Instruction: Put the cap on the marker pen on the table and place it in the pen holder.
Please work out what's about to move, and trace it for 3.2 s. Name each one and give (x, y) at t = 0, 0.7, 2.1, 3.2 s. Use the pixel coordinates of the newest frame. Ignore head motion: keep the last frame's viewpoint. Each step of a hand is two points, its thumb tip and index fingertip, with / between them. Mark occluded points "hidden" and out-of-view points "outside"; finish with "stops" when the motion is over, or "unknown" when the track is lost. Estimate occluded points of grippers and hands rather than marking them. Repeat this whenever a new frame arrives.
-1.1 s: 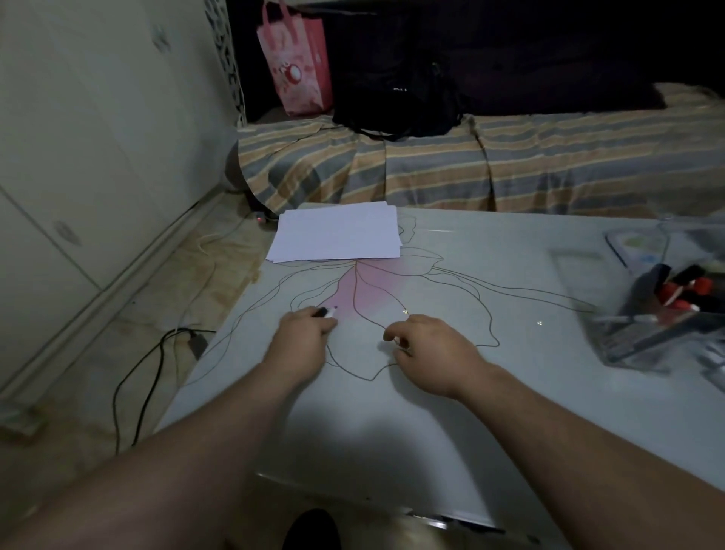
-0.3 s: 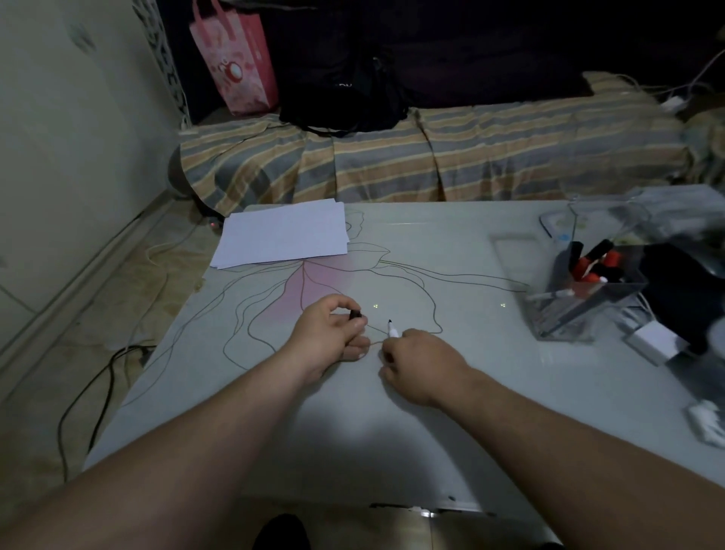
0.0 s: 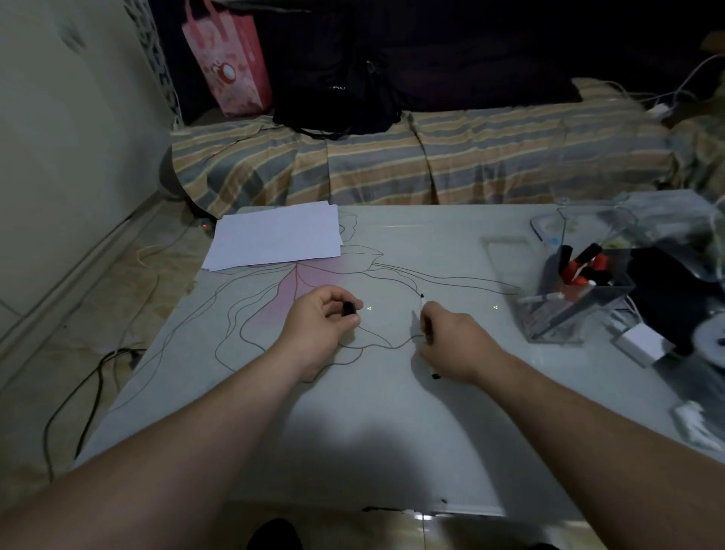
white marker pen: (428, 335) (416, 303) (443, 291) (580, 271)
black marker cap: (349, 308) (369, 301) (417, 289) (577, 247)
left hand: (355, 323)/(353, 305) (375, 308)/(381, 290) (409, 265)/(421, 285) (467, 339)/(481, 324)
right hand: (428, 343)/(429, 336) (410, 301)/(414, 303) (436, 291)/(427, 289) (566, 260)/(578, 247)

